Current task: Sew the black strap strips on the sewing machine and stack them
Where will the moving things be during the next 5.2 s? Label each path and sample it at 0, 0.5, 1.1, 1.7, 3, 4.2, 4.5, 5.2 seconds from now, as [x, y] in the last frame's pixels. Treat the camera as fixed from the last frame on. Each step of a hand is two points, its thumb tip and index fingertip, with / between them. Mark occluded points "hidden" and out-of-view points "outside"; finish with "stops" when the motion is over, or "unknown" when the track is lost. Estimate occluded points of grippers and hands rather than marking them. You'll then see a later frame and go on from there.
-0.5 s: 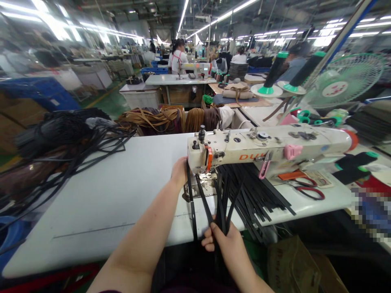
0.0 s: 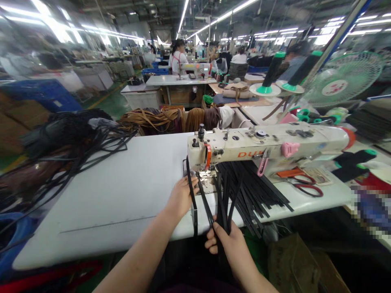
right hand: [211, 217]/[213, 218] [222, 223]/[216, 226] [218, 225]/[218, 229] [219, 224]/[216, 225] [208, 218]/[213, 223] [208, 214]/[213, 218] [211, 215]/[213, 219] [216, 225]/[217, 230]

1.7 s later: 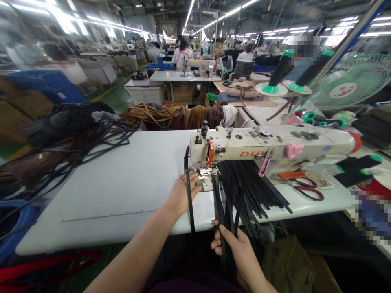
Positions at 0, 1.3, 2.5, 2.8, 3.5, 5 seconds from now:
bundle of black strap strips: [226, 216] [217, 214] [218, 211] [221, 212] [223, 218] [221, 217]
right hand: [218, 222]/[215, 223] [207, 215]/[212, 220] [207, 212]/[212, 216] [210, 213]/[212, 217] [215, 223]/[215, 228] [213, 224]/[214, 227]

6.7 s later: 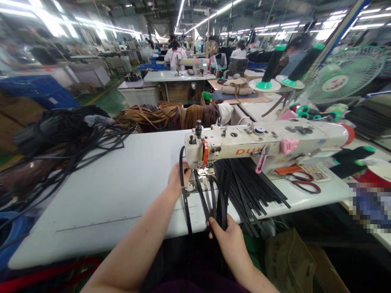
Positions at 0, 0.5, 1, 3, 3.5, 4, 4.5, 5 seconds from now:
bundle of black strap strips: [219, 211] [222, 215] [223, 218] [216, 213] [215, 213] [216, 212] [219, 213] [220, 214]
long black strap: [183, 189] [192, 192] [191, 189] [189, 193] [189, 194] [189, 193] [191, 194] [193, 194]
left hand: [190, 168]/[193, 168] [195, 185]/[200, 178] [196, 185]/[199, 179] [193, 161]/[193, 157] [192, 161]/[192, 158] [190, 162]/[192, 161] [195, 183]/[199, 178] [197, 184]/[199, 178]
right hand: [210, 214]/[211, 215] [213, 218]/[212, 225] [214, 227]/[209, 225] [207, 218]/[210, 210] [206, 215]/[208, 212] [206, 214]/[209, 213] [209, 215]/[209, 215] [220, 217]/[214, 222]

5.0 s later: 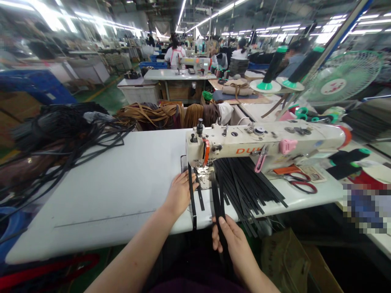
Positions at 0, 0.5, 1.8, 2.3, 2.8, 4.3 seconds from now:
bundle of black strap strips: [219, 212] [220, 214] [215, 215] [214, 211] [213, 210] [214, 205]
long black strap: [192, 192] [190, 187] [185, 188] [185, 188] [184, 187] [188, 188]
left hand: [196, 183]/[198, 177] [196, 183]/[198, 178] [190, 164]/[194, 159] unknown
right hand: [219, 215]/[212, 220] [214, 219]/[216, 223] [209, 221]/[212, 221] [206, 215]/[210, 217] [206, 214]/[209, 216] [204, 203]/[207, 204]

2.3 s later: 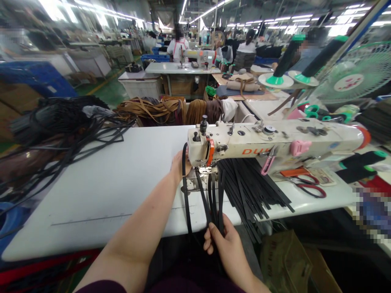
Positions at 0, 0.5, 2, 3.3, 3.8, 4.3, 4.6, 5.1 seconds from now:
right hand: [208, 219]/[211, 219] [208, 217]/[211, 218] [206, 205]/[209, 205] [220, 223]/[213, 225] [214, 225]/[215, 229] [207, 219]/[208, 215] [207, 219]/[208, 213] [205, 211]/[206, 212]

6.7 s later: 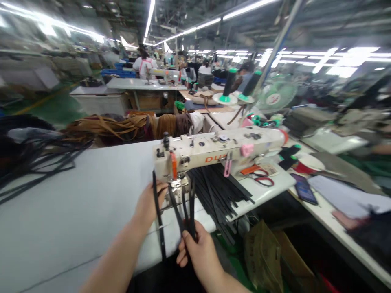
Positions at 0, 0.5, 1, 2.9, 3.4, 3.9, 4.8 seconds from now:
long black strap: [158, 213] [161, 208] [165, 203] hidden hidden hidden [166, 207]
right hand: [181, 225]/[183, 225] [177, 229]/[180, 226] [197, 226]/[189, 232] [181, 229]/[183, 222] [181, 227]/[182, 223] [182, 225]/[182, 223] [192, 227]/[185, 232]

